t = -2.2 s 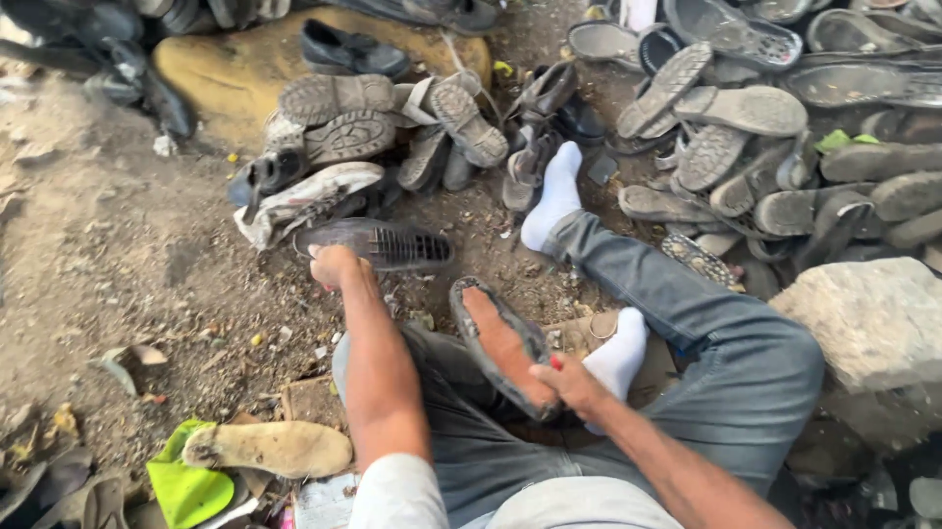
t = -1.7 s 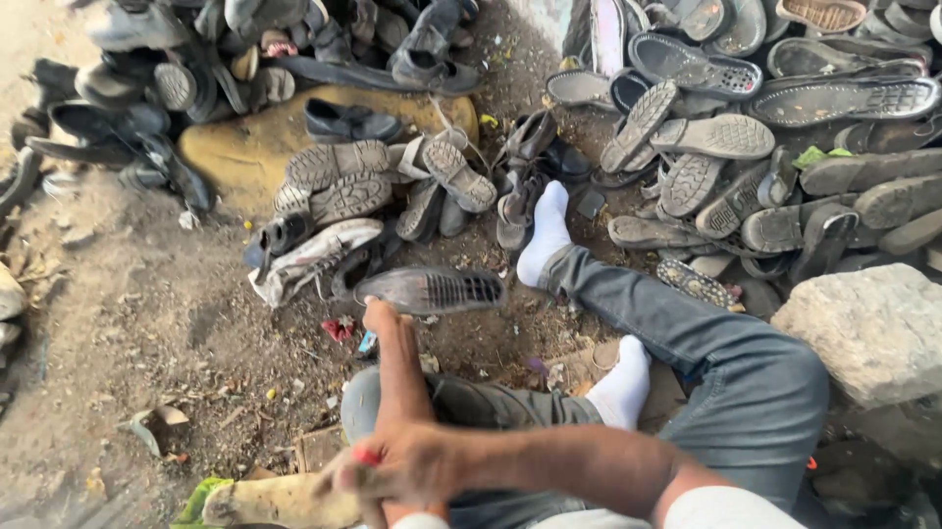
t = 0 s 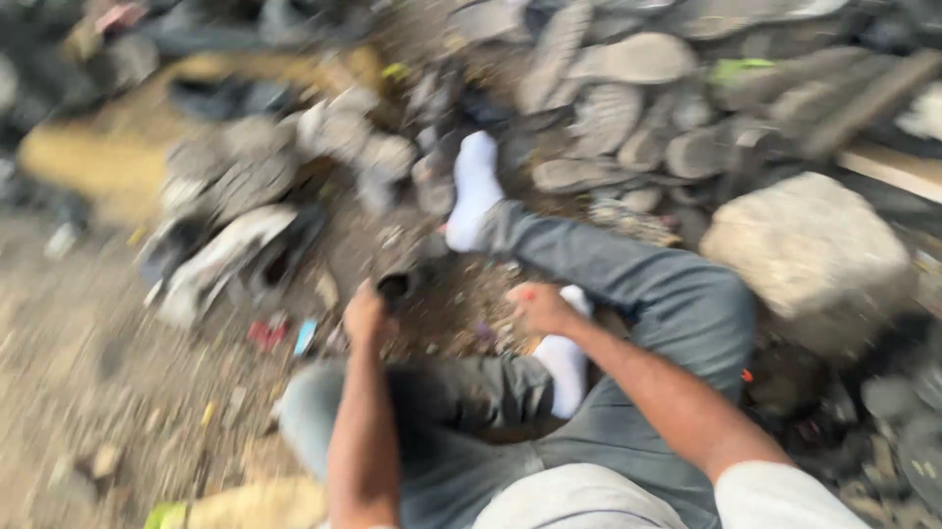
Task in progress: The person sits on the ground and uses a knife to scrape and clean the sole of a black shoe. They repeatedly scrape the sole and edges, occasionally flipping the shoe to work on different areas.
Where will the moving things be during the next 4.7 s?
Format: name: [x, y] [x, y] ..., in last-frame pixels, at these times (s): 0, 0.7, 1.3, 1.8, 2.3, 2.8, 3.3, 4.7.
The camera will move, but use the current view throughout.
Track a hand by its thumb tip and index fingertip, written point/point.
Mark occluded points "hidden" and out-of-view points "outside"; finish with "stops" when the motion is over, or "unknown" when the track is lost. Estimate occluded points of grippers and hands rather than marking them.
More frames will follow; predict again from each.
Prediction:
red-handled knife: [523, 295] [486, 285] [465, 291] [464, 295] [462, 300] [493, 296] [503, 340] [603, 294]
dusty black shoe: [406, 279] [436, 257] [441, 260] [437, 259] [443, 259] [461, 264] [468, 267] [491, 270]
left hand: [392, 307]/[374, 276] [440, 292]/[437, 283] [445, 292]/[442, 287] [441, 294]/[438, 290] [450, 292]/[441, 284] [484, 291]/[485, 295] [489, 288]/[494, 291] [485, 298]/[499, 278]
right hand: [508, 301]/[503, 298] [503, 295]/[510, 297] [484, 304]/[484, 303] [478, 306]/[480, 306] [462, 304]/[466, 308] [496, 313]/[501, 319] [503, 343]/[503, 342] [622, 297]/[623, 301]

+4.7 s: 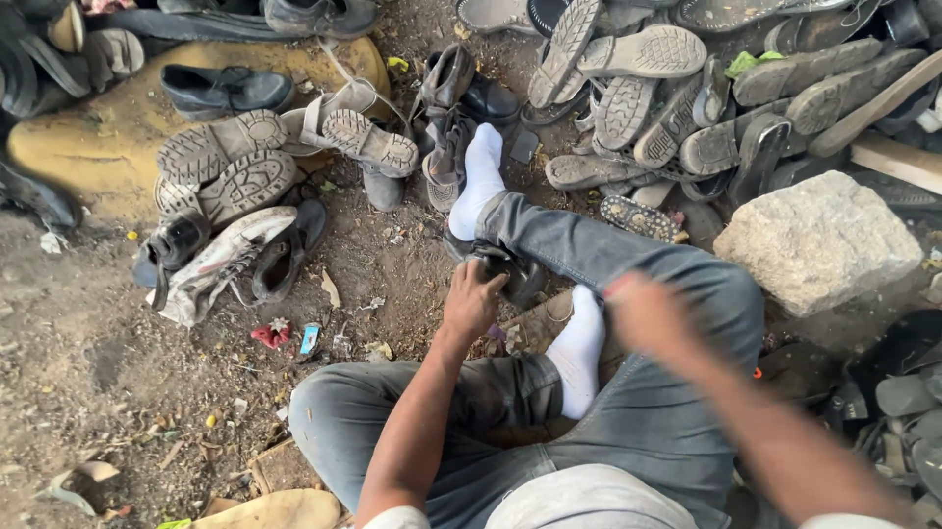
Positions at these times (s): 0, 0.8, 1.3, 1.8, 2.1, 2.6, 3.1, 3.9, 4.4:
red-handled knife: [611, 291] hidden hidden hidden hidden [514, 278] [490, 276] [486, 272] [469, 268]
dusty black shoe: [497, 267] [492, 258] [497, 261] [496, 258] [495, 259] [429, 286] [432, 291] [453, 277] [446, 290]
left hand: [491, 296]/[505, 276] [504, 296]/[506, 279] [508, 293]/[511, 276] [506, 291]/[510, 281] [512, 297]/[511, 289] [477, 256]/[473, 246] [475, 257]/[472, 252] [468, 241]/[461, 235] [455, 261]/[447, 255]
right hand: [630, 294]/[630, 298] [793, 200]/[801, 206] [780, 237]/[783, 231] [749, 234]/[750, 228] [760, 255]/[758, 241] [523, 282]/[518, 274] [491, 278]/[489, 267] [486, 274]/[480, 261] [471, 269]/[465, 262]

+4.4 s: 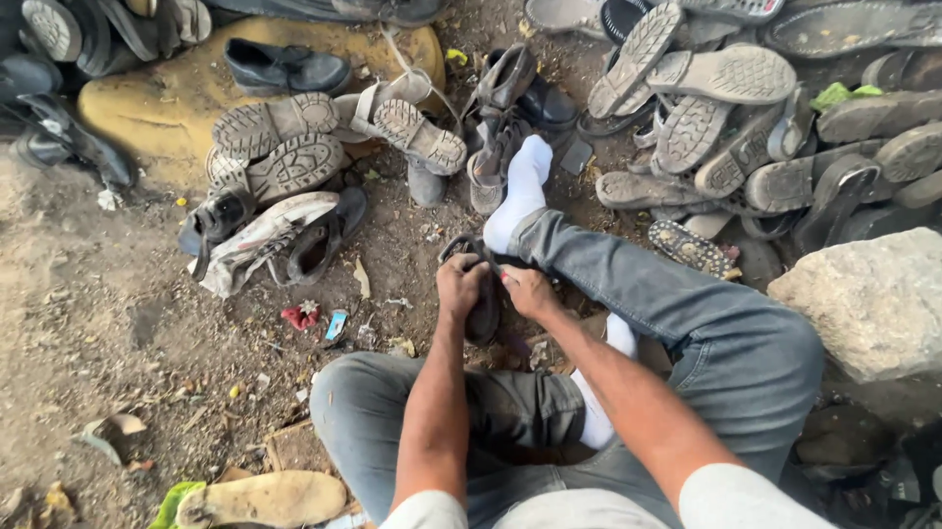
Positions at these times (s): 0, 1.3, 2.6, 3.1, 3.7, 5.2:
red-handled knife: [500, 272] hidden [524, 339] [542, 315] [497, 274] [527, 286]
dusty black shoe: [474, 291] [481, 269] [509, 270] [509, 278] [503, 271] [492, 273]
left hand: [487, 263]/[480, 255] [512, 295]/[475, 254] [477, 256]/[476, 253] [481, 269]/[466, 264] [477, 272]/[474, 272] [512, 270]/[481, 253]
right hand: [503, 274]/[498, 265] [516, 339]/[514, 333] [524, 348]/[520, 338] [538, 333]/[540, 327] [514, 287]/[501, 267] [525, 288]/[523, 271]

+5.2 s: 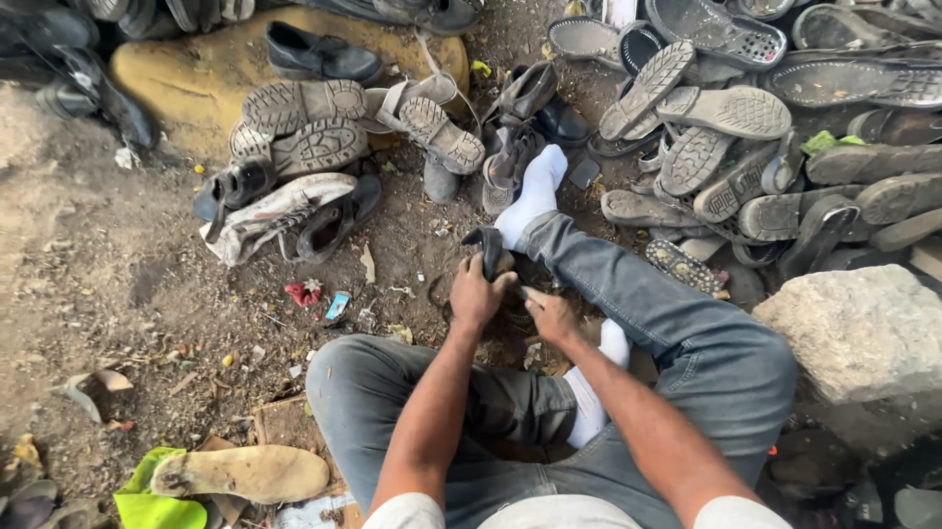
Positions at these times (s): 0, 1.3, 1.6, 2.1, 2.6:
red-handled knife: [523, 294] [516, 289] [541, 295] [675, 249] [559, 293]
dusty black shoe: [489, 279] [494, 280] [511, 273] [616, 231] hidden
dark gray worn shoe: [339, 219] [339, 219] [339, 219] [357, 212] [472, 260]
left hand: [510, 277]/[481, 257] [33, 448]/[20, 457] [276, 329]/[272, 337] [357, 232]/[357, 232] [450, 290]/[450, 295]
right hand: [520, 295]/[520, 279] [510, 309]/[525, 300] [528, 302]/[532, 301] [666, 264]/[660, 253] [571, 298]/[560, 303]

